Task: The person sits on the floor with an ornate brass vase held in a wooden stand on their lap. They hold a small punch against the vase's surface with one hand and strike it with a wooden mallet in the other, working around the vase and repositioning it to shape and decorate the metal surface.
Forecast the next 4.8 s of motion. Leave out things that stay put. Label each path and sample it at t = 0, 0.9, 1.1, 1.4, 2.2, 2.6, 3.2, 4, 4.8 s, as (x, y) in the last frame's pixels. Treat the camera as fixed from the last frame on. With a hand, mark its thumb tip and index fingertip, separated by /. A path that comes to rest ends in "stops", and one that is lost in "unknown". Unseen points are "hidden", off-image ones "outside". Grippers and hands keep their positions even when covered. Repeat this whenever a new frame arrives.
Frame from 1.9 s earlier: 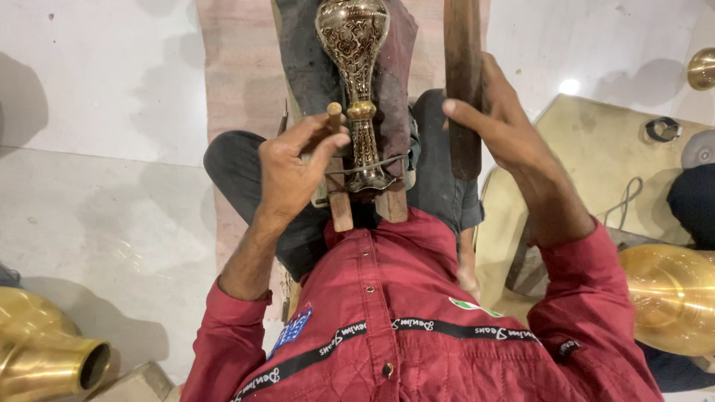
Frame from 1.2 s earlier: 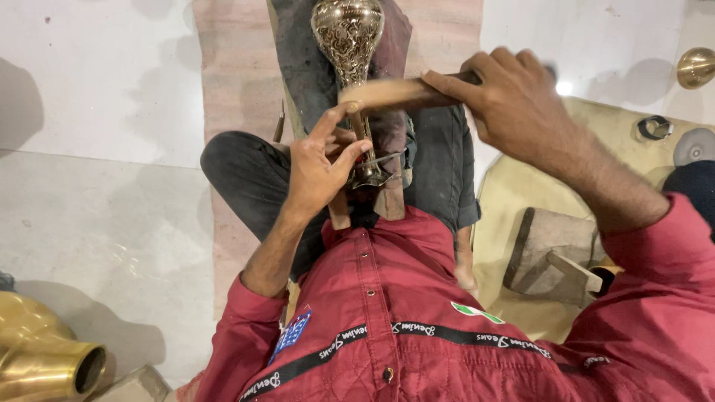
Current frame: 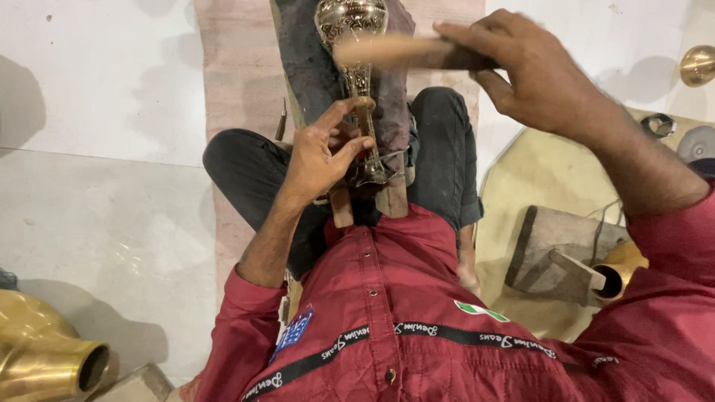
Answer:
wooden mallet stick: (438, 54) (466, 46) (459, 52) (471, 44) (465, 66) (455, 68) (442, 110) (477, 95) (501, 103)
small punch tool: (365, 121) (368, 119) (368, 118) (370, 119) (371, 120) (359, 107) (388, 128) stops
left hand: (369, 142)/(367, 102) (370, 140)/(374, 97) (372, 141)/(375, 101) (373, 141)/(379, 100) (374, 141)/(374, 100) (365, 128)/(368, 88) (380, 144)/(396, 112) (378, 148)/(399, 112) (373, 139)/(402, 114)
right hand: (477, 75)/(443, 28) (482, 78)/(466, 21) (488, 69)/(466, 31) (474, 83)/(472, 20) (493, 73)/(459, 47) (477, 98)/(465, 47) (473, 136)/(450, 96) (500, 121)/(482, 87) (493, 122)/(500, 71)

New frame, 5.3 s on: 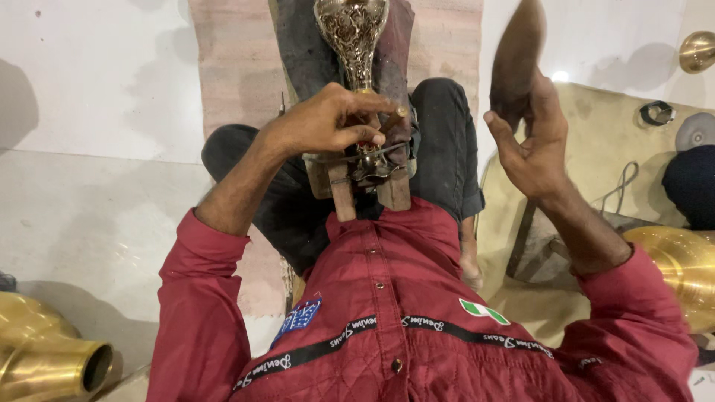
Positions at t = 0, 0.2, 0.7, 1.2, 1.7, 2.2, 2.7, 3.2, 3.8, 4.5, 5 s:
wooden mallet stick: (514, 78) (466, 93) (473, 65) (468, 61) (482, 56) (480, 66) (487, 62) (438, 75) (433, 74) (457, 40) (412, 8)
small punch tool: (390, 125) (388, 125) (374, 109) (379, 111) (380, 112) (381, 115) (379, 115) (364, 88) (373, 97) (348, 100) (351, 98)
left hand: (372, 131)/(401, 102) (379, 140)/(401, 114) (374, 130)/(380, 90) (376, 133)/(387, 93) (374, 132)/(389, 92) (376, 136)/(388, 103) (373, 133)/(388, 100) (368, 108)/(375, 77) (375, 119)/(383, 80) (363, 113)/(347, 78) (364, 113)/(348, 77)
right hand: (495, 115)/(523, 60) (489, 123)/(483, 74) (476, 104)/(478, 47) (475, 92)/(469, 34) (476, 94)/(486, 62) (478, 94)/(479, 36) (476, 93)/(486, 35) (459, 108)/(456, 60) (459, 101)/(446, 58) (478, 39)/(436, 22) (459, 35)/outside

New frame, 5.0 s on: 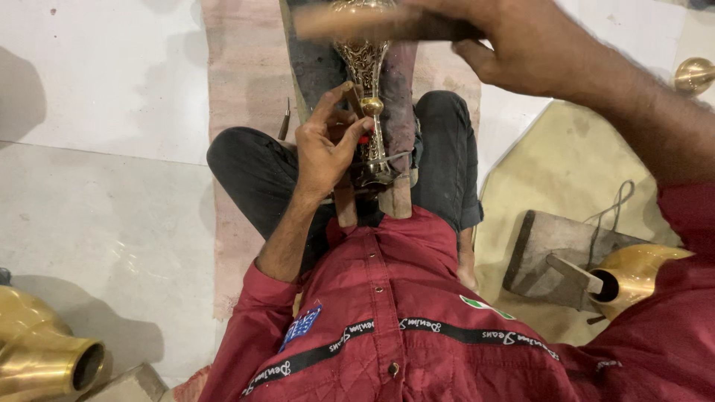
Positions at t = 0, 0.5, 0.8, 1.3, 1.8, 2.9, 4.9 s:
wooden mallet stick: (419, 22) (424, 17) (445, 15) (439, 23) (452, 18) (451, 41) hidden
small punch tool: (355, 106) (357, 105) (358, 105) (360, 105) (357, 105) (358, 104) (314, 122)
left hand: (367, 122)/(353, 86) (370, 123)/(356, 86) (372, 124)/(357, 88) (372, 124)/(358, 87) (369, 122)/(356, 85) (371, 122)/(360, 82) (335, 125)/(313, 111)
right hand: (463, 50)/(421, 4) (463, 46)/(430, 15) (458, 50)/(440, 18) (467, 49)/(436, 23) (469, 50)/(455, 2) (483, 41)/(442, 24) unknown

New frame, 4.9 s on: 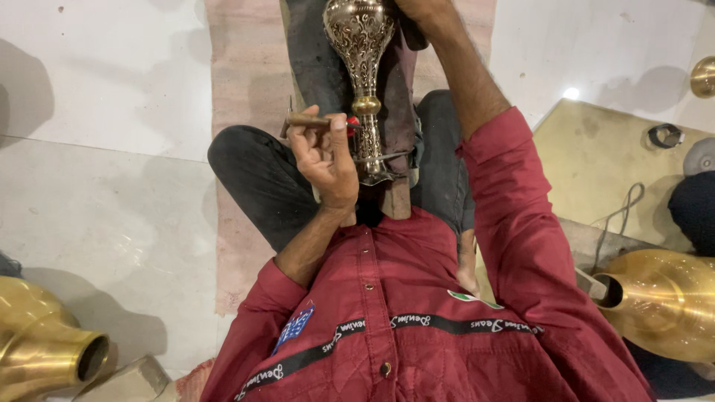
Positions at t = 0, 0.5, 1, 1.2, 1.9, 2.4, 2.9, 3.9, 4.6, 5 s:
wooden mallet stick: hidden hidden (432, 29) (433, 55) (488, 112) (504, 137) (523, 134) (483, 145) (489, 151) (477, 148)
small punch tool: (317, 121) (318, 119) (347, 108) (389, 125) (403, 131) (407, 134) (409, 137) (409, 140) (414, 142) (395, 95)
left hand: (339, 123)/(316, 109) (337, 122)/(315, 109) (361, 123)/(354, 96) (380, 147)/(396, 111) (388, 147)/(411, 119) (385, 146)/(418, 121) (388, 149)/(421, 124) (387, 142)/(425, 132) (374, 140)/(425, 136) (391, 115)/(409, 77)

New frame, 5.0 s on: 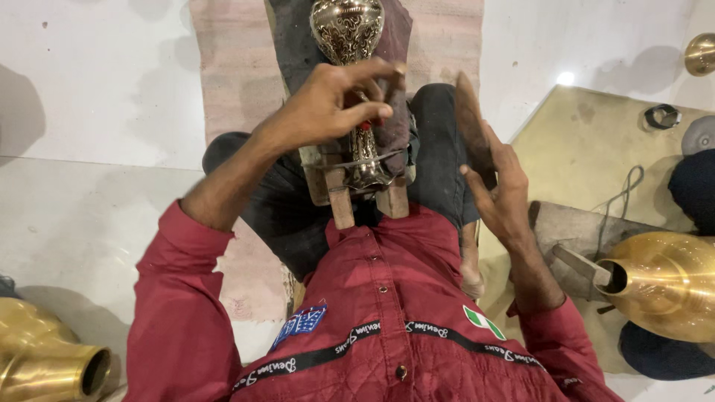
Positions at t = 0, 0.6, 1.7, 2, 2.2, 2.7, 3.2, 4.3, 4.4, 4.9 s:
wooden mallet stick: (474, 140) (432, 117) (489, 139) (480, 133) (471, 138) (489, 148) (523, 145) (504, 166) (495, 168) (440, 136)
small punch tool: (388, 92) (401, 121) (408, 129) (410, 131) (409, 133) (414, 134) (415, 137) (416, 137) (417, 138) (386, 98)
left hand: (385, 112)/(401, 72) (385, 138)/(401, 113) (392, 146)/(414, 122) (395, 145)/(402, 130) (388, 137)/(394, 129) (393, 146)/(409, 136) (400, 149)/(434, 127) (397, 149)/(422, 139) (400, 150)/(431, 136) (382, 122)/(396, 83)
right hand: (465, 168)/(484, 124) (444, 143)/(440, 96) (483, 159)/(500, 122) (483, 156)/(500, 122) (476, 161)/(494, 127) (476, 168)/(500, 136) (479, 171)/(504, 141) (477, 187)/(510, 161) (467, 187)/(493, 156) (443, 173)/(446, 130)

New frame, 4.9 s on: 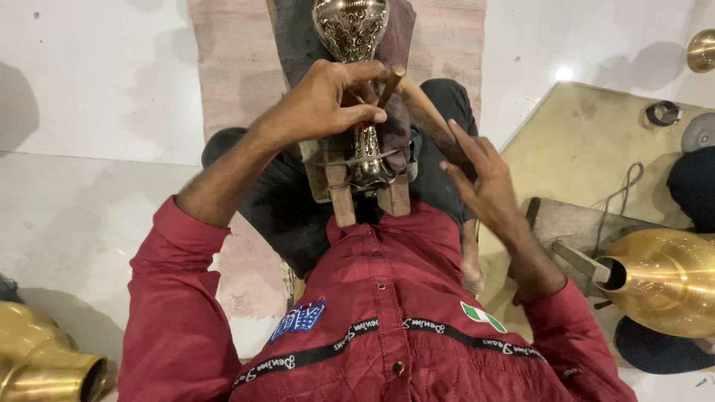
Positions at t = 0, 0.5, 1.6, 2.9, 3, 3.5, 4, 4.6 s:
wooden mallet stick: (440, 132) (450, 99) (480, 43) (479, 41) (463, 56) (467, 61) (436, 74) (479, 45)
small punch tool: (387, 93) (369, 92) (376, 90) (374, 94) (374, 97) (367, 93) (370, 87) (374, 85)
left hand: (382, 117)/(397, 77) (374, 116)/(375, 68) (380, 113)/(380, 63) (375, 121)/(378, 75) (376, 123)/(375, 76) (364, 116)/(371, 82) (373, 109)/(374, 68) (375, 107)/(373, 61)
right hand: (443, 169)/(447, 126) (466, 132)/(455, 87) (492, 71)/(484, 26) (484, 80)/(470, 37) (482, 78)/(470, 35) (485, 81)/(469, 40) (457, 100)/(447, 58) (467, 82)/(476, 22)

